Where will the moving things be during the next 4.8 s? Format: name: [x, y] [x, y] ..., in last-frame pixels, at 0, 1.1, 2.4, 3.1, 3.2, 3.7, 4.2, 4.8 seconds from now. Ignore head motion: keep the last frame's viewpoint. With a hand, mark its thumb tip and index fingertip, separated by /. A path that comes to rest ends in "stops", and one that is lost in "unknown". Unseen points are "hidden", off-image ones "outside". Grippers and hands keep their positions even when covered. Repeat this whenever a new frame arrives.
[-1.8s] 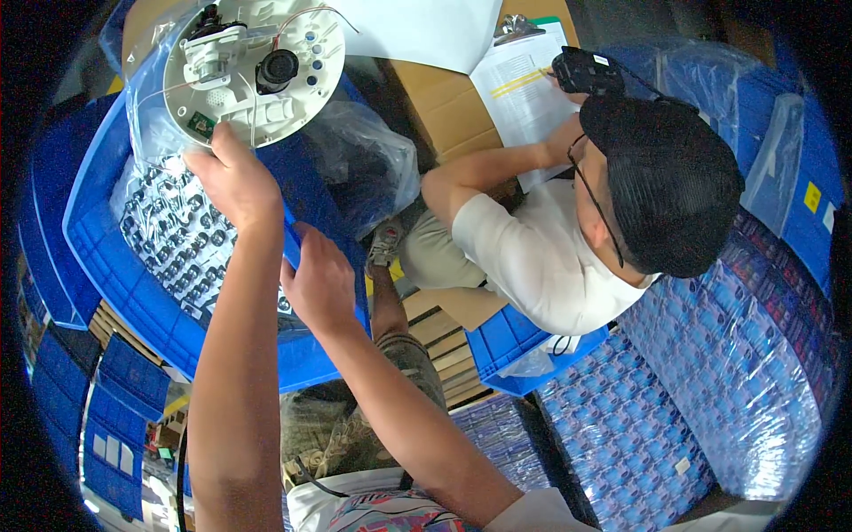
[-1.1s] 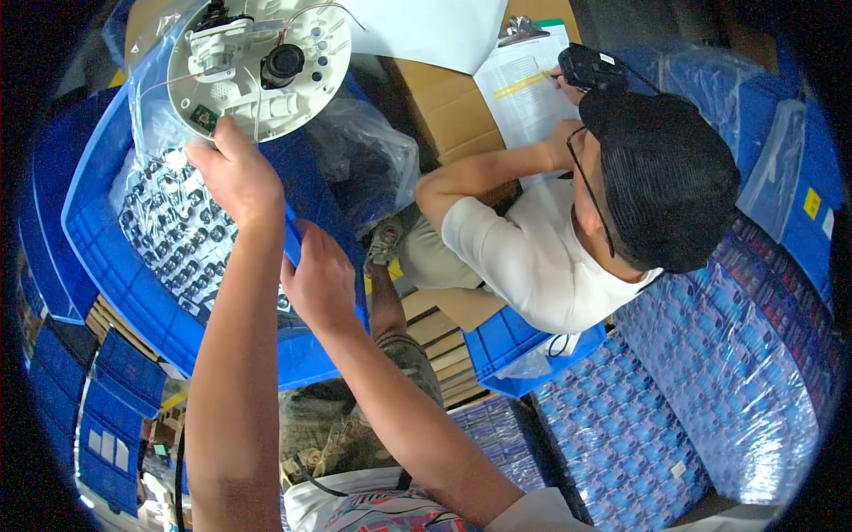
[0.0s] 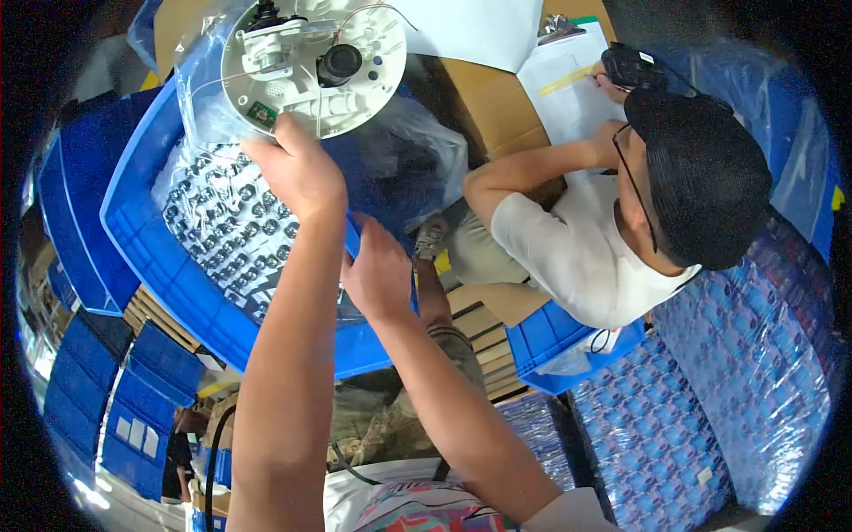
round white plastic housing with speaker and wires: [313, 60] [319, 63] [327, 70] [145, 227] [99, 213] outside [365, 15] [366, 11]
left hand: [280, 115]/[270, 122] [286, 117]/[278, 126] [288, 130]/[290, 129] [143, 305]/[155, 272] [101, 310]/[112, 263] [192, 40]/[215, 28] [341, 41]/[299, 39] [352, 44]/[316, 35]
right hand: [339, 248]/[359, 220] [341, 244]/[363, 221] [353, 247]/[375, 221] [358, 240]/[373, 219] [357, 241]/[370, 218] [346, 245]/[363, 223] [347, 245]/[365, 225] [356, 245]/[367, 223]

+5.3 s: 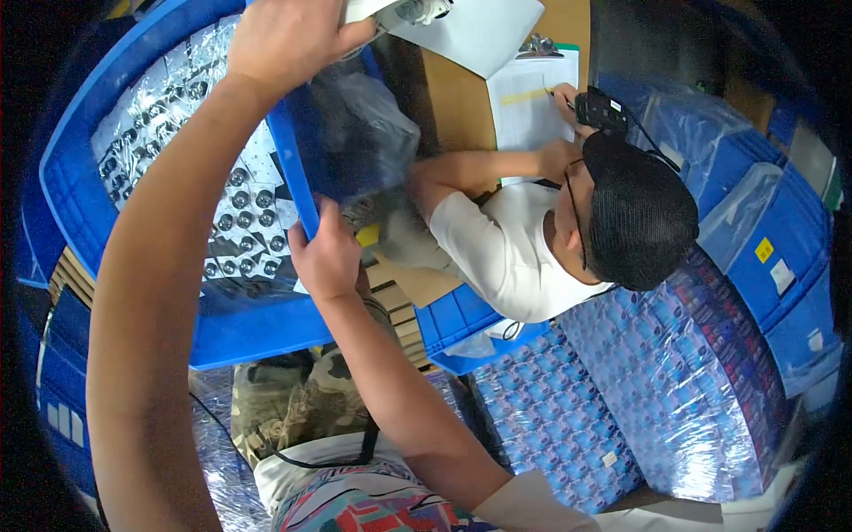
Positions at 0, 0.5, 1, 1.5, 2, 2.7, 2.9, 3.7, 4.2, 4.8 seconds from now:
round white plastic housing with speaker and wires: [386, 13] [335, 44] [333, 53] [331, 51] [336, 49] [327, 49] [324, 51] [332, 57] stops
left hand: [368, 16]/outside [352, 2]/outside [338, 2]/outside [320, 5]/outside [330, 2]/outside [315, 3]/outside [313, 6]/outside [339, 1]/outside stops
right hand: [300, 223]/[315, 200] [294, 223]/[310, 199] [288, 226]/[305, 199] [282, 226]/[302, 197] [281, 227]/[301, 197] [274, 229]/[301, 193] [274, 229]/[300, 194] [283, 225]/[303, 196] stops

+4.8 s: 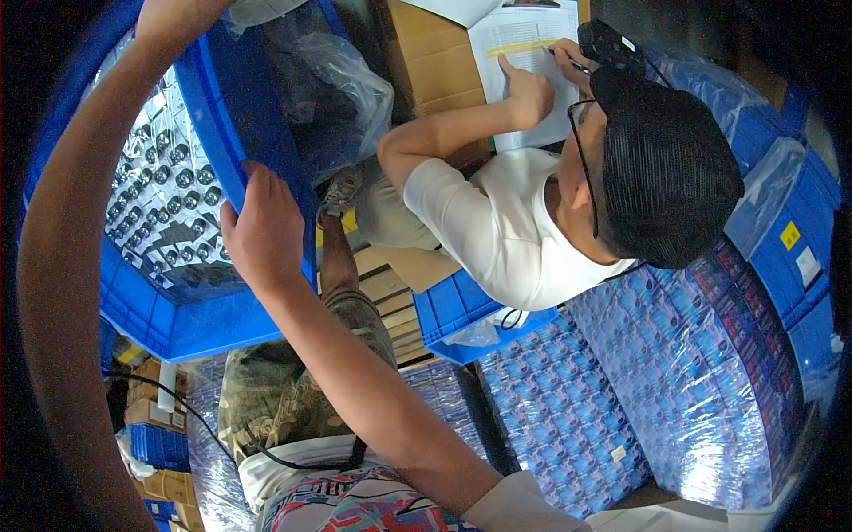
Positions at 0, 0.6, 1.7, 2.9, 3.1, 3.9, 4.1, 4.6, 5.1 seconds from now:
round white plastic housing with speaker and wires: [265, 9] [265, 10] [264, 11] outside outside outside stops
right hand: [233, 201]/[252, 168] [235, 200]/[254, 168] [233, 202]/[253, 167] [228, 208]/[248, 170] [226, 209]/[247, 170] [212, 212]/[238, 164] stops

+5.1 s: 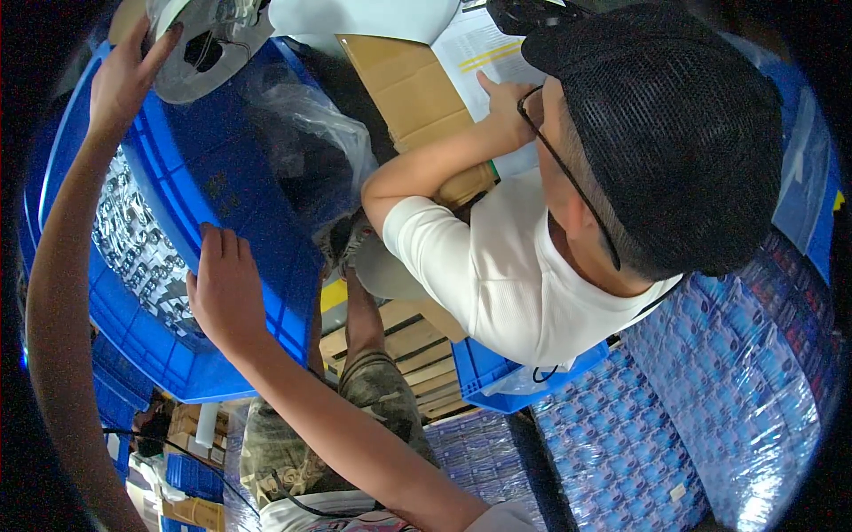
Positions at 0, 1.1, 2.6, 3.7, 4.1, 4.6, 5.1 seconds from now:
round white plastic housing with speaker and wires: [208, 37] [213, 35] [244, 36] [267, 35] [265, 38] [256, 46] [259, 49]
left hand: [171, 32]/[156, 20] [178, 32]/[163, 20] [191, 36]/[166, 50] [198, 30]/[183, 49] [187, 34]/[180, 44] [183, 34]/[177, 49] [190, 36]/[180, 53]
right hand: [195, 274]/[210, 226] [198, 273]/[212, 224] [210, 269]/[223, 232] [222, 263]/[235, 233] stops

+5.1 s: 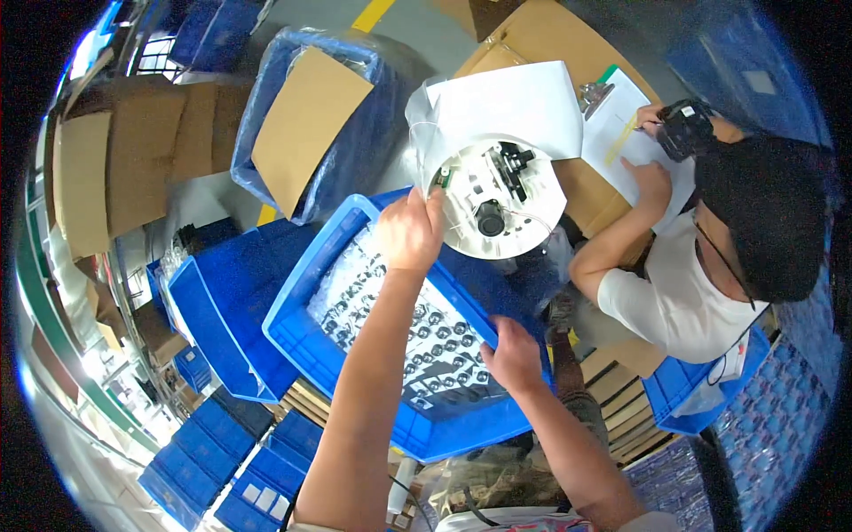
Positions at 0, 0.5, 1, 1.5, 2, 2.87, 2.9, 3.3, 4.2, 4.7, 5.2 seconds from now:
round white plastic housing with speaker and wires: [497, 197] [499, 198] [490, 195] [494, 197] [489, 197] [469, 192] [468, 193] [471, 191] stops
left hand: [438, 191]/[426, 202] [435, 192]/[426, 202] [435, 189]/[418, 210] [439, 186]/[419, 203] [441, 185]/[418, 200] [422, 184]/[400, 198] [423, 184]/[401, 198] [424, 184]/[403, 196] [431, 186]/[410, 199] stops

